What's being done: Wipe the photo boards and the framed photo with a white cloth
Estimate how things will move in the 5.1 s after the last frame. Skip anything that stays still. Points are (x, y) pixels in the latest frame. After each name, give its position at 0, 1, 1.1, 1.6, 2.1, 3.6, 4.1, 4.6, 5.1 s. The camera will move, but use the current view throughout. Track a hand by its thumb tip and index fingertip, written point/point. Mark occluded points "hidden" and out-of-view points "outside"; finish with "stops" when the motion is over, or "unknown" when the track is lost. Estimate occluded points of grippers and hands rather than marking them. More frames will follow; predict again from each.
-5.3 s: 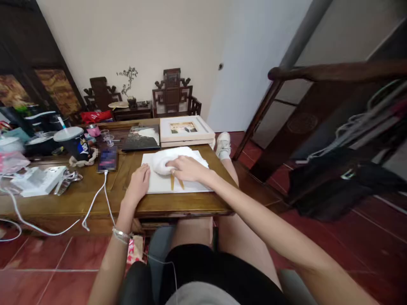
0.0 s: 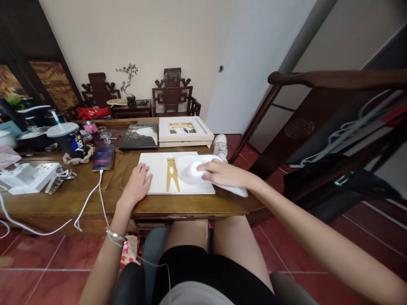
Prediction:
white cloth: (205, 170) (192, 180) (194, 186) (183, 155) (179, 176) (163, 170) (173, 154) (174, 150) (204, 167)
left hand: (151, 175)/(150, 169) (150, 174)/(150, 166) (150, 174)/(150, 166) (149, 174)/(150, 166) (148, 174)/(151, 166) (122, 158)/(130, 151) (152, 174)/(152, 166) stops
right hand: (205, 176)/(204, 182) (190, 199)/(177, 200) (196, 208)/(183, 211) (173, 167)/(166, 167) (171, 193)/(165, 196) (151, 190)/(145, 188) (164, 163)/(161, 167) (168, 155)/(161, 156) (198, 179)/(191, 183)

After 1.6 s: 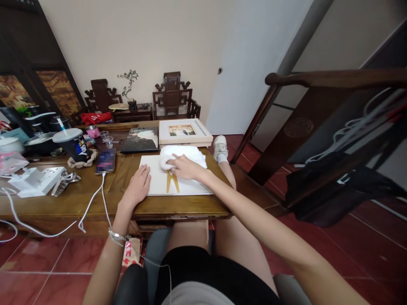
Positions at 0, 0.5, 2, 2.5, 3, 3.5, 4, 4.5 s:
white cloth: (182, 157) (178, 177) (163, 171) (172, 156) (174, 152) (203, 168) (199, 157) (206, 174)
left hand: (150, 175)/(151, 168) (149, 175)/(152, 168) (123, 160)/(131, 154) (152, 176)/(153, 168) stops
right hand: (174, 169)/(166, 169) (171, 194)/(165, 196) (151, 191)/(146, 190) (164, 165)/(162, 169) (168, 156)/(161, 158) (197, 179)/(191, 184) (193, 166)/(186, 168) (198, 189)/(191, 192)

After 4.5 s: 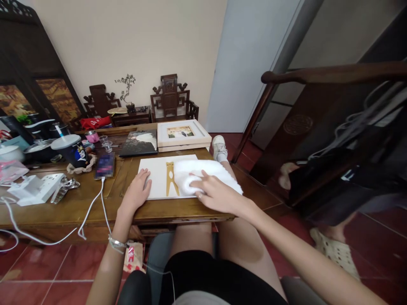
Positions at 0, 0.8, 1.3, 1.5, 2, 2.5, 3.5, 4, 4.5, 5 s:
white cloth: (205, 176) (195, 153) (207, 184) (203, 171) (199, 165) (203, 178) (204, 178) (191, 172) (181, 169) (175, 180)
right hand: (198, 192)/(190, 195) (189, 158)/(182, 159) (213, 201)/(212, 208) (201, 180)/(200, 186) (194, 177)/(190, 182) (201, 187)/(196, 193) (197, 190)/(191, 196) (177, 186)/(170, 184) (170, 183)/(165, 183) (162, 200)/(158, 197)

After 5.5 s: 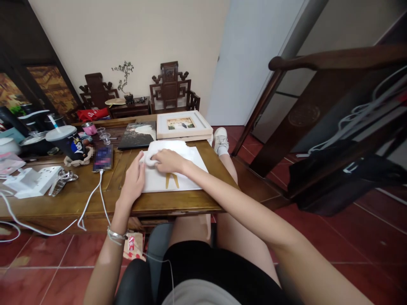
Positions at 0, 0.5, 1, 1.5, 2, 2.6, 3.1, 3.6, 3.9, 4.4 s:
white cloth: (167, 152) (170, 169) (161, 149) (200, 148) (203, 171) (199, 158) (202, 170) (195, 151) (205, 176) (190, 153)
left hand: (145, 165)/(145, 153) (143, 165)/(146, 157) (149, 172)/(149, 165) stops
right hand: (157, 164)/(155, 166) (166, 180)/(164, 185) (153, 155)/(150, 160) (193, 157)/(187, 159) (207, 183)/(201, 187) (192, 169)/(185, 170) (201, 181)/(194, 185) (186, 161)/(179, 160) (200, 194)/(191, 195) (179, 162)/(173, 160)

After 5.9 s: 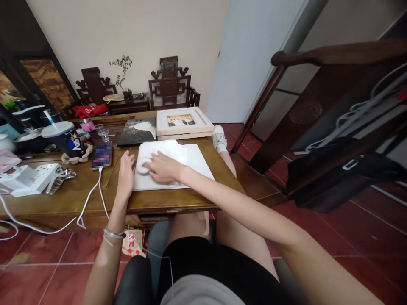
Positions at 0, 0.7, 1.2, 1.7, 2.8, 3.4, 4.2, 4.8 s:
white cloth: (162, 156) (164, 145) (205, 157) (207, 165) (230, 165) (202, 169) (210, 169) (210, 169)
white wedding photo board with gold stand: (173, 167) (174, 168) (174, 167) (169, 165) (180, 157) (141, 122) (161, 94) (177, 78)
black photo board of a bride: (138, 130) (138, 130) (138, 130) (138, 130) (138, 130) (138, 130) (138, 130) (129, 130)
left hand: (127, 157)/(130, 150) (148, 169)/(146, 161) (147, 169)/(143, 161) (122, 154)/(123, 142) (157, 176)/(157, 166) (126, 140)/(124, 133) (143, 141)/(140, 142) (125, 133)/(126, 132)
right hand: (151, 172)/(146, 169) (156, 152)/(154, 154) (198, 169)/(192, 171) (198, 185)/(200, 189) (219, 137)/(217, 138) (202, 180)/(203, 185) (192, 121)/(171, 99) (206, 118)/(195, 94)

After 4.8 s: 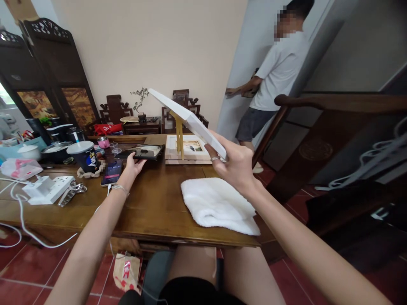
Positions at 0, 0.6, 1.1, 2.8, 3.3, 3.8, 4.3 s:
white wedding photo board with gold stand: (188, 121) (186, 112) (155, 128) (148, 154) stops
black photo board of a bride: (141, 152) (125, 171) (146, 215) (147, 208) (149, 207) stops
left hand: (137, 154)/(138, 152) (108, 185)/(107, 183) (136, 243)/(137, 240) (144, 241)/(142, 238) (144, 241)/(141, 238) (143, 243)/(143, 242) (145, 240)/(140, 233)
right hand: (212, 152)/(203, 132) (212, 145)/(202, 125) (189, 149)/(169, 129) (155, 168)/(150, 159) (153, 166)/(149, 157) (206, 151)/(205, 159) (229, 198)/(238, 199)

